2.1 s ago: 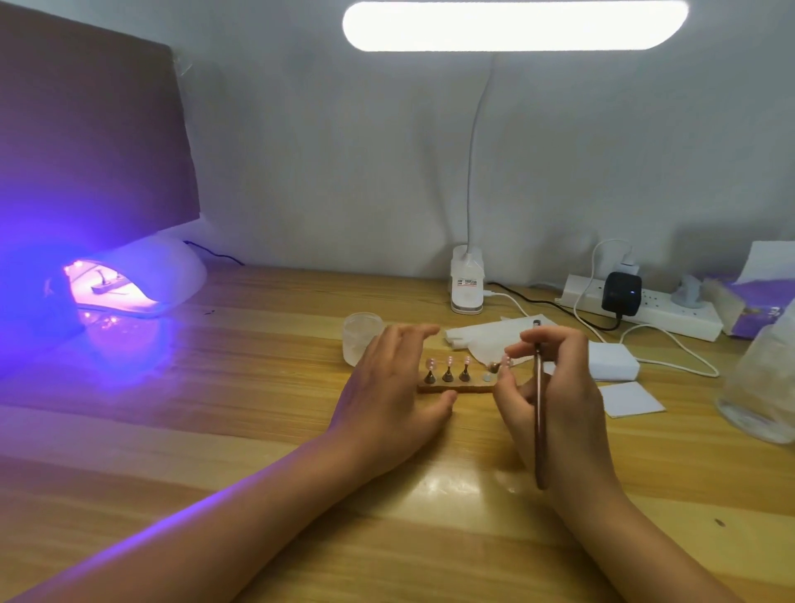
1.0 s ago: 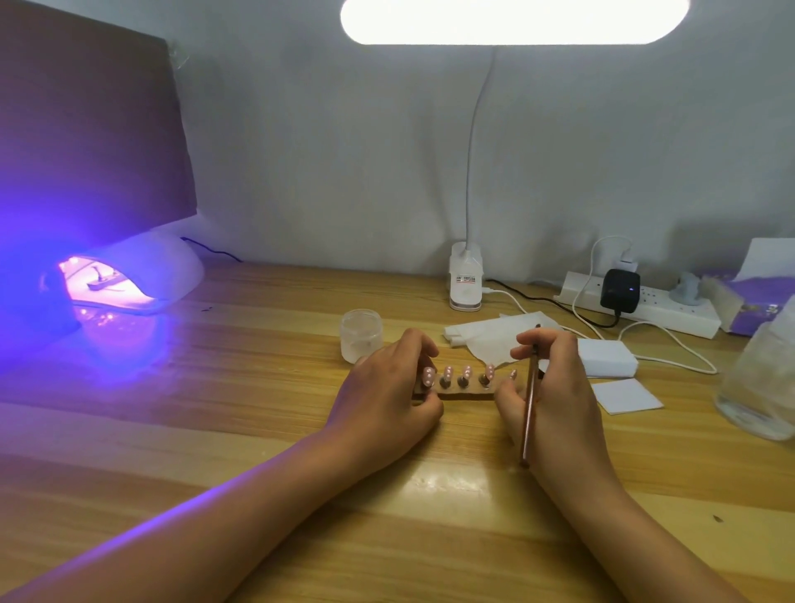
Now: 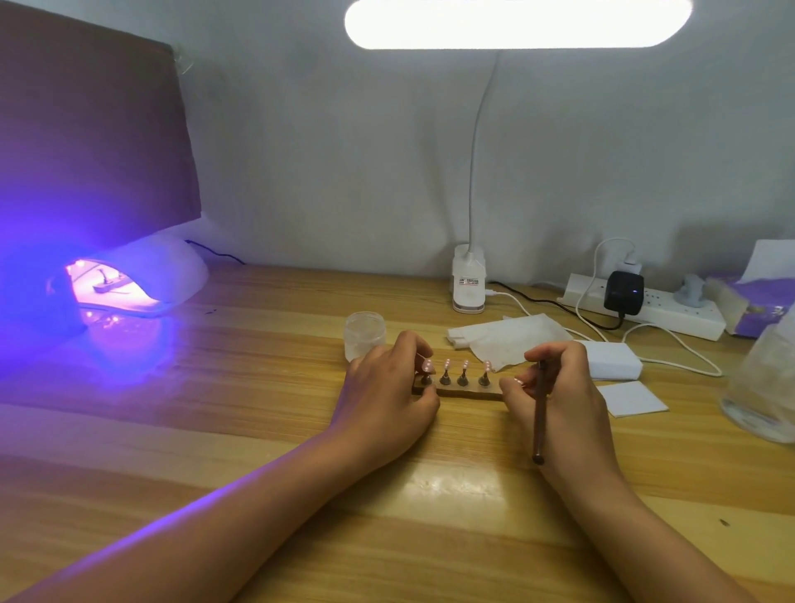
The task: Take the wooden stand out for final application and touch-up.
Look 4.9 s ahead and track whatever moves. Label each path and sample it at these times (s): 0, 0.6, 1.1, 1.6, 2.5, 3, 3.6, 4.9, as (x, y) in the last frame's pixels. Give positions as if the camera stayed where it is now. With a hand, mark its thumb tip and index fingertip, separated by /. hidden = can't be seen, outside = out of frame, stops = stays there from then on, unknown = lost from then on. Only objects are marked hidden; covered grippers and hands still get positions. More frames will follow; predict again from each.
rose-gold nail brush: (540, 404) (521, 425) (516, 441) (579, 405) (601, 404) (580, 400) (588, 398) (585, 391)
metal holder with pink nail tip: hidden hidden (475, 395) (461, 405) (470, 409) (470, 410) (468, 409) (465, 403)
left hand: (438, 381)/(435, 352) (466, 400)/(468, 376) (466, 411)/(469, 403) (463, 418)/(459, 406) (474, 418)/(472, 411) (473, 420)/(468, 412) (470, 419)/(470, 412) (470, 406)/(466, 400)
right hand: (497, 377)/(526, 352) (475, 386)/(500, 359) (454, 392)/(482, 370) (498, 351)/(502, 359) (494, 372)/(502, 389) (479, 383)/(494, 400) (484, 371)/(500, 394) (496, 368)/(506, 390)

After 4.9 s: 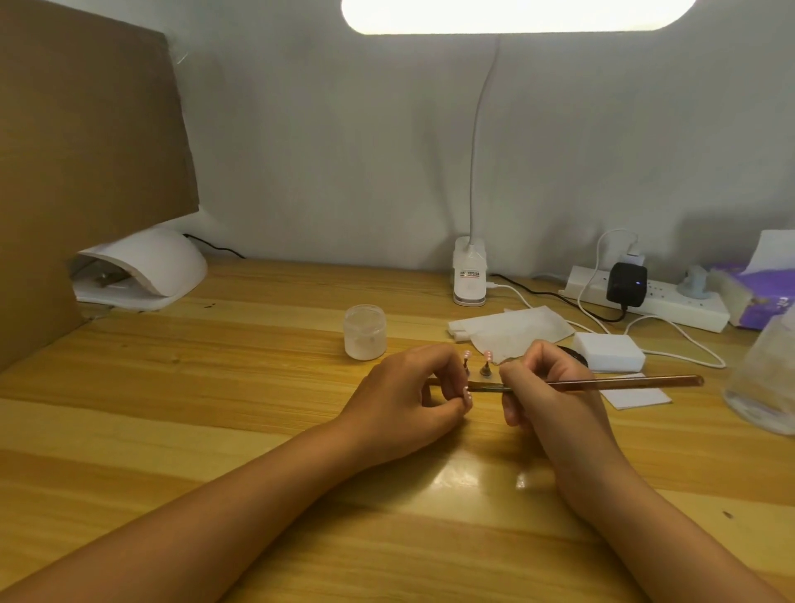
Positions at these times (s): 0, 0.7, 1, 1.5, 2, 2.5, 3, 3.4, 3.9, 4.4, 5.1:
rose-gold nail brush: (588, 384) (582, 390) (601, 389) (598, 390) (579, 398) (513, 398) (511, 381) (529, 382) (588, 382) (607, 381) (583, 381)
small frosted jar: (364, 332) (364, 332) (364, 332) (364, 332) (364, 332) (406, 328) (440, 352) (432, 342) (358, 328) stops
left hand: (471, 400)/(467, 393) (468, 395)/(464, 389) (475, 398)/(467, 393) (488, 408)/(464, 401) (389, 322)/(358, 295) (429, 348)/(391, 289) (461, 376)/(430, 309) (449, 367)/(419, 303) (372, 328)/(337, 300) (476, 398)/(463, 377) (473, 412)/(465, 404)
right hand: (498, 361)/(507, 383) (488, 374)/(505, 389) (510, 352)/(512, 375) (508, 346)/(508, 374) (508, 338)/(494, 357) (477, 362)/(480, 341) (470, 365)/(460, 356) (488, 355)/(476, 337) (522, 330)/(511, 349) (521, 329)/(505, 366) (491, 355)/(498, 389)

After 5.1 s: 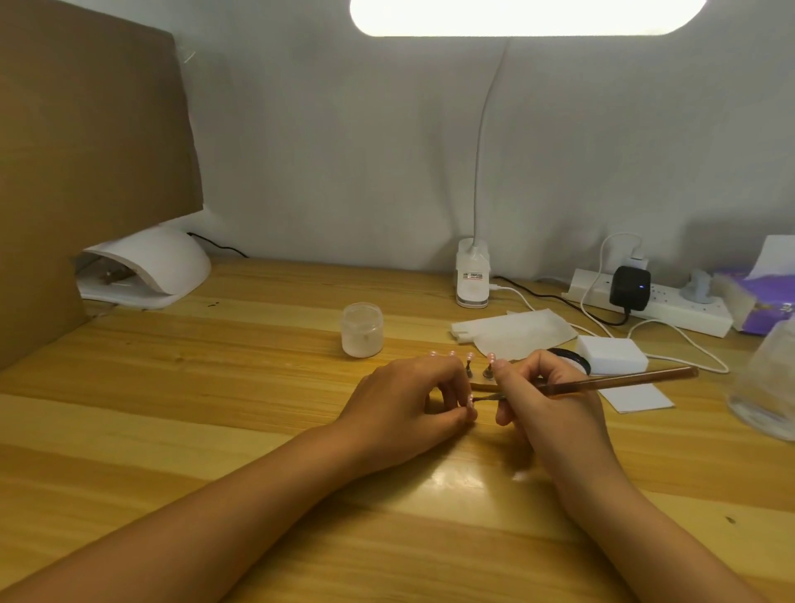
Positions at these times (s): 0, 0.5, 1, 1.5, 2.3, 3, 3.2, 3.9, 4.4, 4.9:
right hand: (494, 357)/(502, 391) (489, 367)/(497, 393) (488, 373)/(498, 395) (507, 342)/(491, 364) (487, 372)/(498, 383) (493, 373)/(508, 379) (483, 375)/(499, 380) (483, 379)/(496, 377) (494, 376)/(504, 376) (482, 381)/(492, 377)

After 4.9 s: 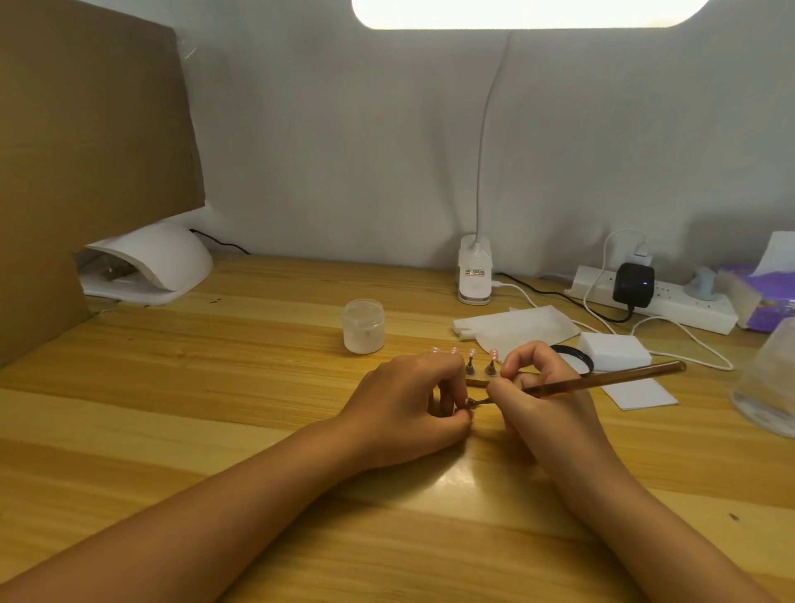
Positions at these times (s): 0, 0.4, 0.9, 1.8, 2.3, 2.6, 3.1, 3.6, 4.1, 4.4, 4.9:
rose-gold nail brush: (581, 383) (588, 378) (597, 373) (590, 373) (584, 372) (590, 372) stops
right hand: (484, 378)/(494, 373) (496, 370)/(507, 369) (501, 357)/(511, 382) (499, 373)/(510, 388) (495, 377)/(507, 389) (499, 371)/(509, 388) (502, 368)/(511, 383) (497, 372)/(508, 387) (496, 360)/(508, 383) (501, 363)/(509, 382) (496, 356)/(505, 381)

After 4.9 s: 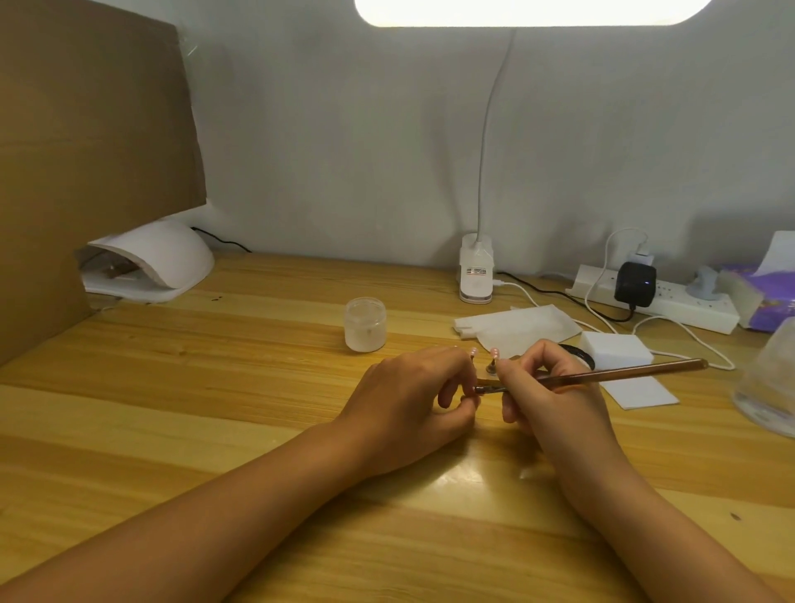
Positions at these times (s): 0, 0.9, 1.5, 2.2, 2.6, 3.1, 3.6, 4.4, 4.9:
rose-gold nail brush: (593, 377) (594, 378) (596, 377) (611, 377) (567, 396) (522, 408) (520, 408) (506, 418) (512, 406)
metal holder with pink nail tip: (475, 392) (474, 387) (474, 387) (472, 378) (473, 369) (476, 366) (480, 369) (479, 387) (481, 388)
left hand: (480, 400)/(471, 395) (476, 393)/(470, 389) (475, 391)/(469, 389) (473, 387)/(473, 379) (474, 378)/(473, 370) (472, 372)/(474, 364) (474, 379)/(479, 369) (394, 332)/(334, 285) (379, 325)/(332, 298)
right hand: (497, 354)/(506, 379) (500, 354)/(509, 377) (501, 352)/(509, 377) (522, 338)/(519, 366) (513, 338)/(507, 336) (476, 385)/(489, 342) (468, 378)/(489, 334) (472, 388)/(483, 357) (473, 394)/(494, 353)

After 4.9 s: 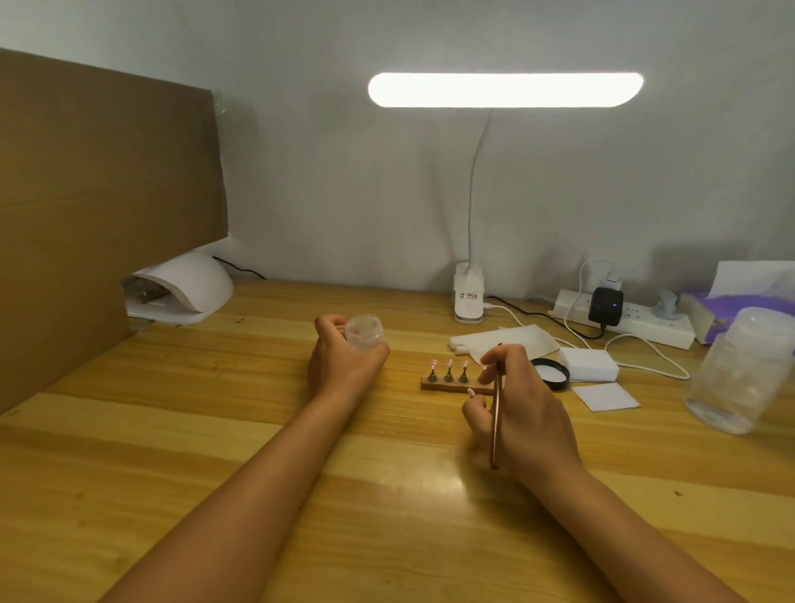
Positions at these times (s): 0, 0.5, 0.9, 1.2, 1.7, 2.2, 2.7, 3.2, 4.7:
rose-gold nail brush: (497, 408) (508, 412) (533, 396) (522, 393) (573, 374) (548, 383) (561, 375) (558, 366) (530, 365)
small frosted jar: (365, 336) (371, 344) (379, 344) (383, 346) (381, 344) (383, 339) (406, 345) (466, 361) (369, 351)
black jar lid: (549, 373) (549, 373) (549, 373) (549, 373) (549, 373) (538, 369) (551, 368) (499, 353) (367, 332)
metal holder with pink nail tip: (472, 394) (485, 385) (516, 373) (502, 374) stops
left hand: (385, 342)/(344, 320) (396, 353)/(351, 328) (406, 353)/(360, 326) (410, 354)/(365, 328) (408, 352)/(374, 332) (408, 347)/(379, 324) (434, 354)/(403, 320) (496, 383)/(472, 327) (393, 357)/(351, 327)
right hand: (465, 398)/(482, 364) (478, 394)/(495, 365) (507, 377)/(526, 353) (497, 378)/(515, 352) (553, 355)/(583, 337) (530, 368)/(562, 346) (528, 364)/(569, 344) (497, 338)/(519, 316) (535, 356)/(523, 318)

